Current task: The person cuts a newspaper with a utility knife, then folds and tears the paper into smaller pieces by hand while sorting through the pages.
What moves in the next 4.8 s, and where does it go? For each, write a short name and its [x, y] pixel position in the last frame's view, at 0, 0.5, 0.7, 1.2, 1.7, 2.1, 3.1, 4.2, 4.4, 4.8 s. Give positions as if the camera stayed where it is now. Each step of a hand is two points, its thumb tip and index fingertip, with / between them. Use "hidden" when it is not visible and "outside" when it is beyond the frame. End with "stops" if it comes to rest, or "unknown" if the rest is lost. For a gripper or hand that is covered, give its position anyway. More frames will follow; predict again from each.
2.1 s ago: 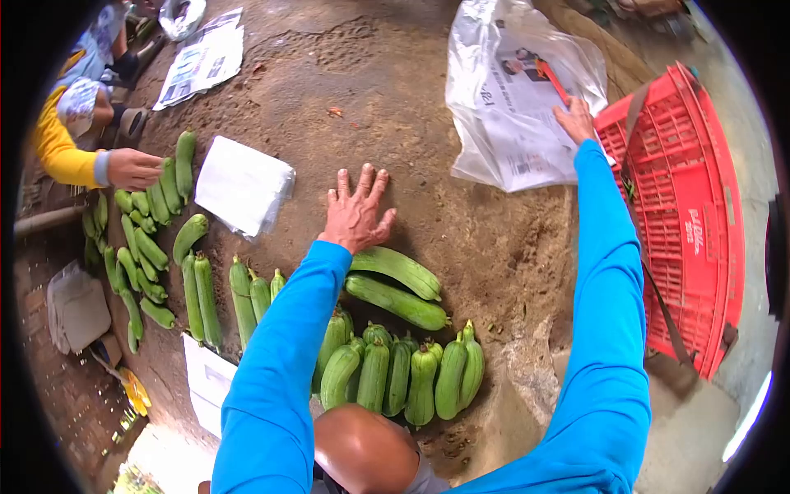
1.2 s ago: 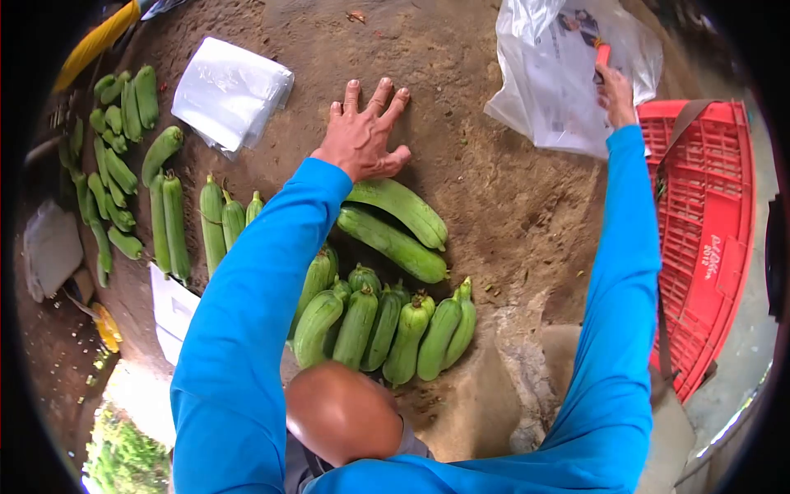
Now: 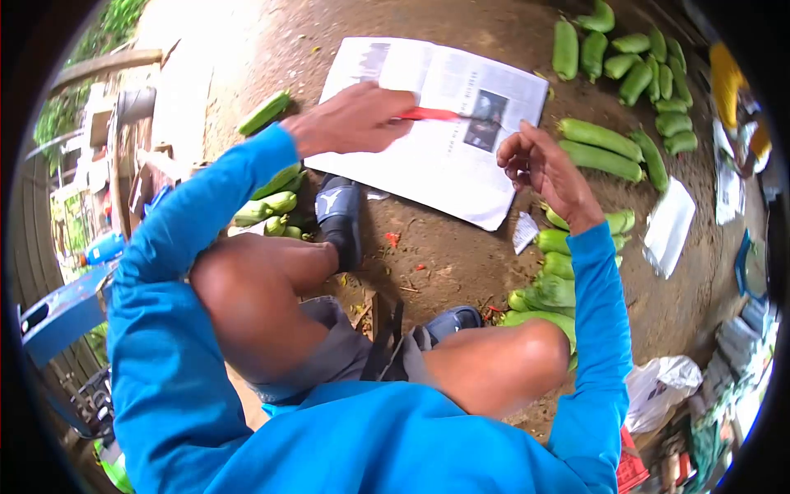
red utility knife: [438, 115] [308, 158] [306, 149] [307, 130] [323, 115] [388, 202] [344, 166] [346, 154] stops
newspaper with a man's portrait: [426, 130] [378, 115] [375, 113] [360, 108] [360, 98] [420, 103] [415, 108] [401, 108] [415, 113] [415, 110]
left hand: [408, 124]/[398, 117] [313, 163]/[321, 168] [312, 154]/[323, 160] [310, 130]/[321, 140] [314, 127]/[317, 113] [370, 200]/[375, 186] [344, 161]/[352, 174] [344, 154]/[349, 159] [346, 150]/[351, 157] [348, 147]/[345, 165]
right hand: [526, 123]/[508, 153] [395, 202]/[399, 176] [392, 200]/[395, 169] [395, 190]/[399, 162] [365, 174]/[374, 146] [392, 163]/[392, 157] [399, 147]/[404, 151] [384, 121]/[402, 126] [392, 124]/[408, 113] [391, 127]/[409, 113]

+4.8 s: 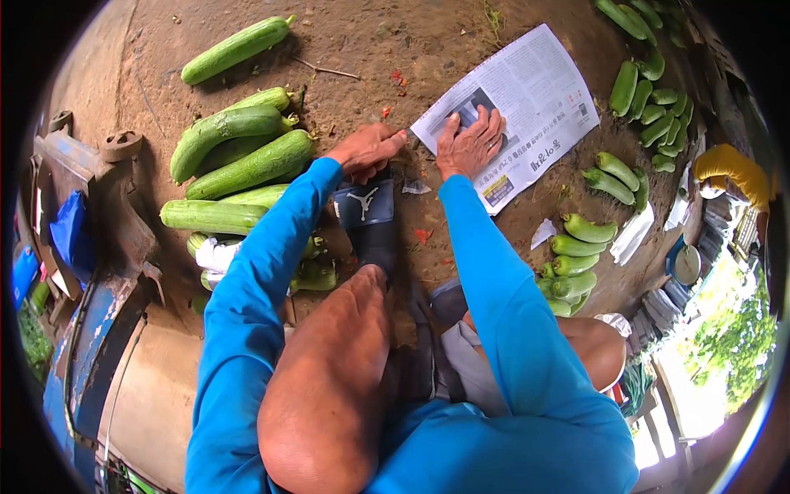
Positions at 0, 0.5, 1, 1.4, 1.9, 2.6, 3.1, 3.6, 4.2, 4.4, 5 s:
red utility knife: [393, 143] [401, 138] [404, 137] [396, 136] [413, 136] [433, 155] [437, 168] [438, 183] [445, 176] [442, 178] [447, 167]
newspaper with a man's portrait: [510, 117] [517, 115] [524, 115] [522, 114] [528, 115] [536, 121] stops
left hand: [408, 134]/[391, 154] [411, 132]/[393, 150] [415, 128]/[400, 146] [412, 127]/[391, 148] [429, 125]/[409, 146] [451, 146]/[425, 167] [454, 159]/[430, 178] [463, 158]/[446, 178] [462, 165]/[446, 183] [462, 164]/[449, 181] [466, 152]/[449, 172]
right hand: [455, 114]/[483, 105] [454, 114]/[485, 104] [454, 113]/[486, 105] [448, 113]/[487, 104] [441, 147]/[421, 158] [474, 153]/[465, 157] [478, 165]/[469, 169] [482, 171]/[473, 172] [503, 152]/[506, 161] [488, 138]/[510, 138] [489, 137]/[511, 136]

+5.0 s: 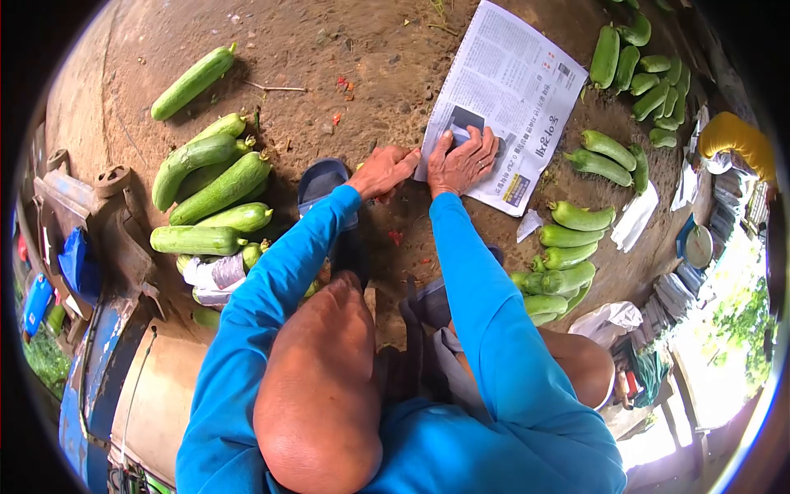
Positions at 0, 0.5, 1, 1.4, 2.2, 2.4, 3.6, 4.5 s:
red utility knife: [402, 167] [405, 164] [407, 159] [409, 144] [417, 132] [421, 123] [430, 117] [440, 90]
left hand: [420, 149]/[406, 171] [421, 147]/[405, 170] [424, 143]/[406, 165] [430, 127]/[413, 149] [437, 113]/[420, 137] [443, 102]/[423, 125] [455, 98]/[436, 119] [461, 70]/[441, 93]
right hand: [447, 129]/[473, 124] [449, 131]/[473, 125] [452, 131]/[473, 125] [451, 131]/[474, 125] [450, 130]/[473, 126] [452, 129]/[475, 125] [468, 94]/[504, 84] unknown

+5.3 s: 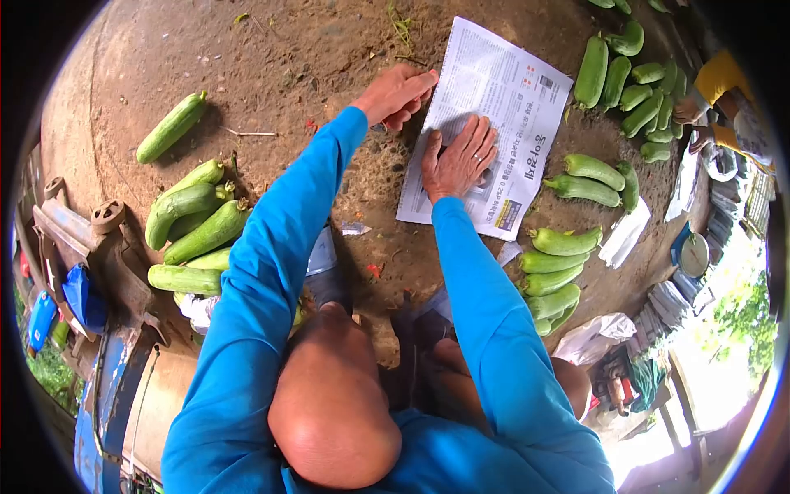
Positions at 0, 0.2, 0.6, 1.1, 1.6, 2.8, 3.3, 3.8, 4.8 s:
red utility knife: [413, 99] [420, 80] [427, 65] [424, 61] [421, 61] [432, 47] [288, 21] [262, 136] [259, 147]
newspaper with a man's portrait: [486, 128] [487, 128] [489, 126] [489, 126] [492, 128] hidden [487, 126] [486, 149] [497, 146]
left hand: [439, 71]/[419, 95] [448, 58]/[428, 79] [454, 44]/[435, 62] [453, 39]/[427, 58] [452, 40]/[427, 58] [460, 28]/[438, 44] outside/[301, 17] [269, 141]/[257, 138] [459, 88]/[438, 93]

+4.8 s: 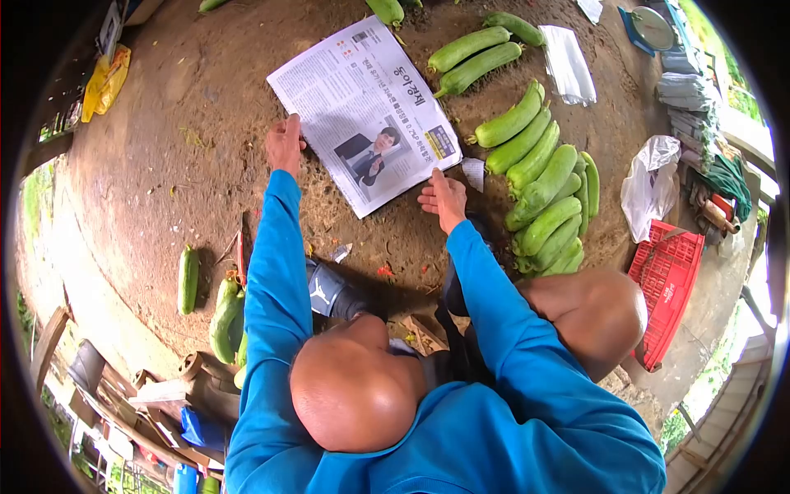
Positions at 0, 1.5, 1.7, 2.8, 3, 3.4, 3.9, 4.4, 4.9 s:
newspaper with a man's portrait: [364, 114] [327, 164] [335, 159] [373, 166] [373, 162] [385, 165] [389, 165] [390, 168] [393, 171]
left hand: [299, 112]/[297, 126] [281, 203]/[290, 206] [250, 193]/[263, 197] [319, 200]/[314, 186] [351, 214]/[354, 196] [386, 224]/[393, 209] [395, 232]/[403, 214] [399, 231]/[406, 215] [361, 211]/[346, 195]
right hand: [435, 165]/[430, 180] [413, 182]/[407, 177] [423, 171]/[420, 171] [417, 173]/[426, 186] [408, 176]/[416, 189] [416, 173]/[413, 182] [423, 170]/[414, 168] [424, 169]/[421, 167] [419, 179]/[416, 184]

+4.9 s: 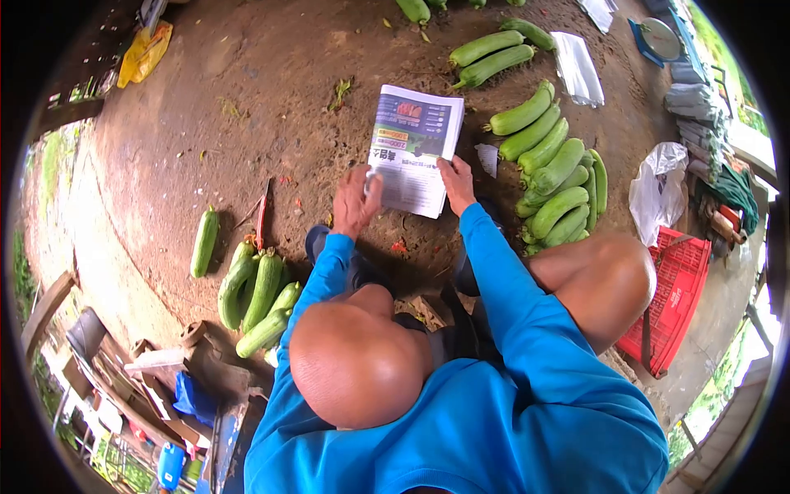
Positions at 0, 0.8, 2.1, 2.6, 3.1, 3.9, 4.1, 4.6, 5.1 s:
red utility knife: [263, 216] [263, 216] [263, 216] [263, 216] [263, 216] [266, 202] [270, 199] [266, 190] [295, 186]
newspaper with a man's portrait: [413, 148] [420, 150] [417, 146] [406, 146] [346, 153] [339, 98] [328, 87] [305, 74] [305, 78]
left hand: [383, 178]/[370, 164] [387, 165]/[375, 146] [394, 173]/[380, 144] [345, 187]/[344, 177] [282, 184]/[299, 184] [262, 211]/[249, 209] [268, 217]/[251, 212] [236, 202]/[247, 194] [269, 194]/[283, 202]
right hand: [437, 157]/[435, 162] [444, 160]/[446, 169] [442, 157]/[447, 165] [428, 139]/[425, 141] [370, 127]/[366, 131] [353, 60]/[347, 67] [334, 47]/[328, 53] [305, 30]/[301, 37] [303, 40]/[298, 46]

